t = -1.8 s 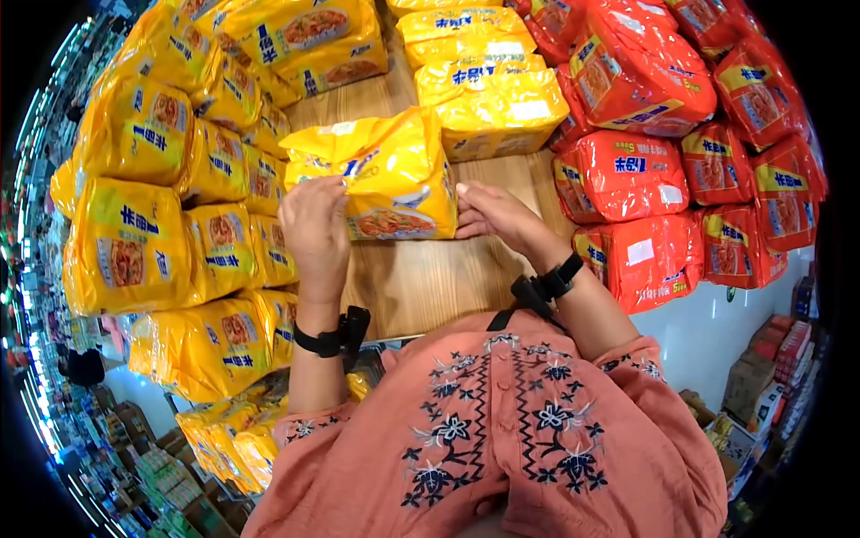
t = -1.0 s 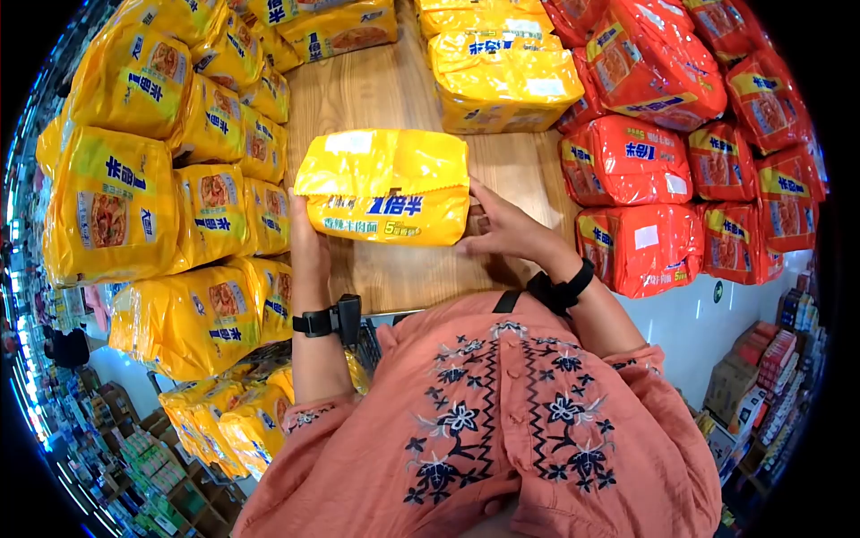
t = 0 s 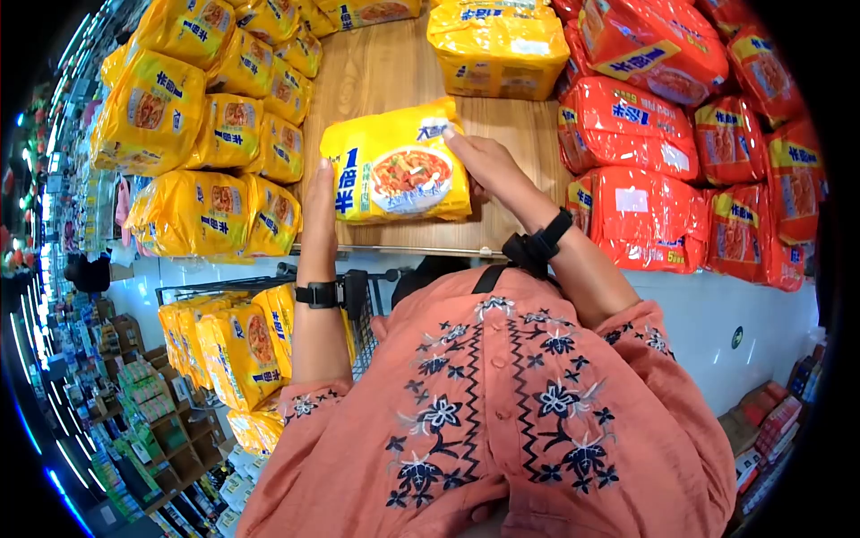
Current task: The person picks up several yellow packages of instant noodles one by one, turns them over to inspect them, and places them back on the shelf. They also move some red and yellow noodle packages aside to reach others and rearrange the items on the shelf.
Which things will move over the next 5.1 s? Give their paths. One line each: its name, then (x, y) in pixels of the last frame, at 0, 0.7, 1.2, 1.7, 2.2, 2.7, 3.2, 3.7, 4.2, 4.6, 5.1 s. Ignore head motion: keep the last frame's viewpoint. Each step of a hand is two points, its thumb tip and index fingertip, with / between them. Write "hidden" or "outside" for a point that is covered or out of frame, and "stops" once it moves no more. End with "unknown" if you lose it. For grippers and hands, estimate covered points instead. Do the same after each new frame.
yellow instant noodle multipack: (396, 164) (388, 150) (379, 123) (376, 113) (365, 102) (363, 105) (360, 121) (358, 124) stops
left hand: (323, 161)/(341, 161) (304, 155)/(339, 153) (287, 117)/(321, 123) (290, 99)/(324, 108) (279, 110)/(310, 106) (287, 115)/(314, 105) (277, 144)/(301, 141) (274, 144)/(312, 139) (272, 165)/(303, 162) (276, 171)/(309, 165) (270, 160)/(300, 151)
right hand: (449, 136)/(450, 165) (447, 129)/(439, 154) (449, 77)/(435, 116) (447, 67)/(435, 107) (421, 99)/(417, 107) (423, 130)/(413, 99) (434, 81)/(428, 76) (424, 88)/(426, 114) (413, 78)/(409, 89) (405, 65)/(394, 86) (427, 97)/(420, 124)

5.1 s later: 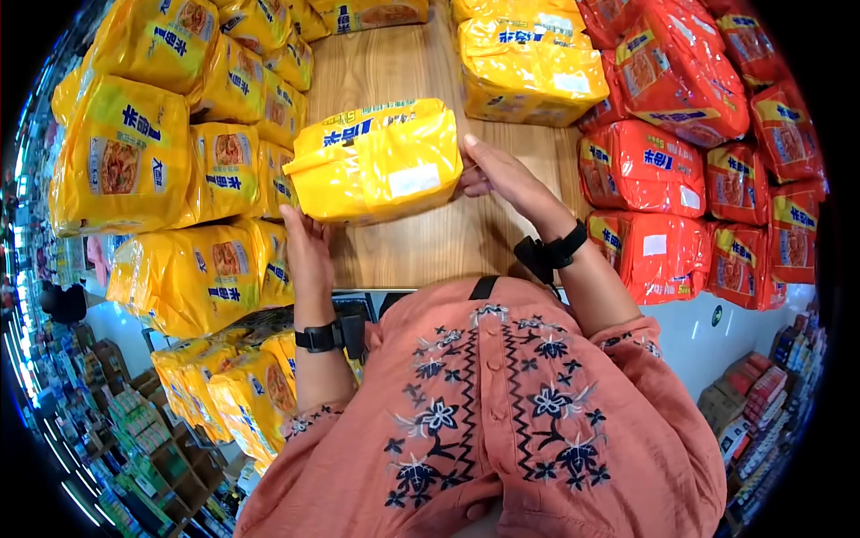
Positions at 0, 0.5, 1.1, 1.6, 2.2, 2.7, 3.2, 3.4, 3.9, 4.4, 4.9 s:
yellow instant noodle multipack: (376, 161) (375, 163) (368, 163) outside outside outside outside stops
left hand: (281, 208)/(311, 191) (287, 201)/(312, 184) (305, 207)/(320, 189) outside outside outside outside outside unknown
right hand: (472, 138)/(453, 161) (467, 145)/(450, 159) (452, 157)/(437, 142) outside unknown

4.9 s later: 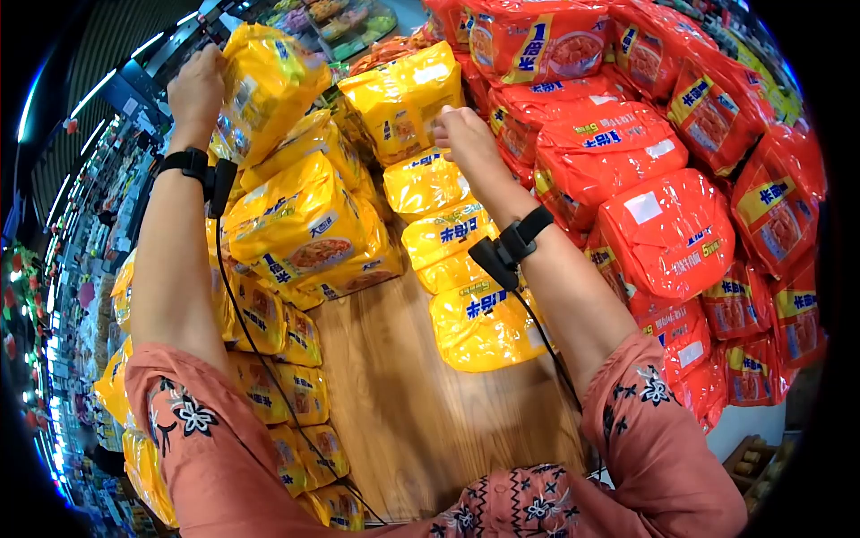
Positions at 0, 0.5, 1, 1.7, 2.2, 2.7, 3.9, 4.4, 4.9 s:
yellow instant noodle multipack: (266, 91) (308, 118) (399, 454) (423, 445) stops
left hand: (223, 58)/(220, 58) (196, 79)/(192, 72) (354, 473)/(351, 474) (385, 498)/(364, 487) (375, 494)/(379, 473) (369, 483)/(376, 462) (405, 512)/(396, 506) (424, 504)/(426, 500) (402, 507)/(388, 497)
right hand: (444, 108)/(438, 122) (526, 161)/(490, 164) (491, 436)/(473, 430) (508, 423)/(491, 423) (491, 425)/(474, 414) (488, 420)/(479, 403) (468, 417)/(461, 408) stops

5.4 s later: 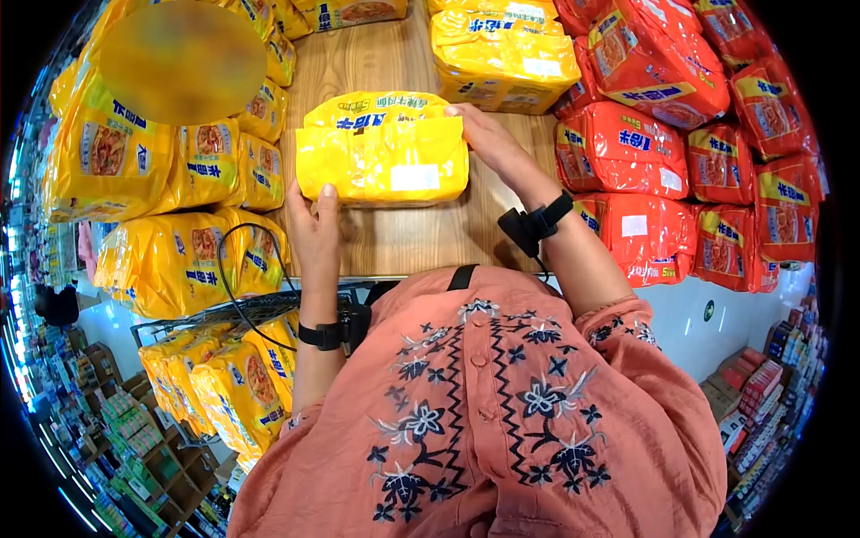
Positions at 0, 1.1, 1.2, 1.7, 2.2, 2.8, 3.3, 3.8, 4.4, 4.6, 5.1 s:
yellow instant noodle multipack: (383, 149) (380, 150) (388, 148) (386, 148) (379, 149) (368, 137) (368, 137) (368, 136) (368, 137) (367, 137) (346, 68)
left hand: (327, 187)/(312, 172) (317, 163)/(321, 148) (309, 157)/(312, 143) (322, 204)/(330, 195) (285, 176)/(308, 162) (266, 153)/(301, 146) (271, 147)/(302, 144) (272, 148)/(302, 145) (273, 149)/(302, 147) (272, 151)/(304, 146) (199, 143)/(243, 110)
right hand: (449, 108)/(440, 115) (445, 173)/(450, 197) (445, 189)/(452, 211) (453, 121)/(443, 100) (470, 131)/(460, 123) (439, 100)/(431, 119) (435, 97)/(428, 117) (432, 99)/(426, 114) (432, 100)/(424, 115) (431, 100)/(424, 116) (469, 56)/(440, 58)

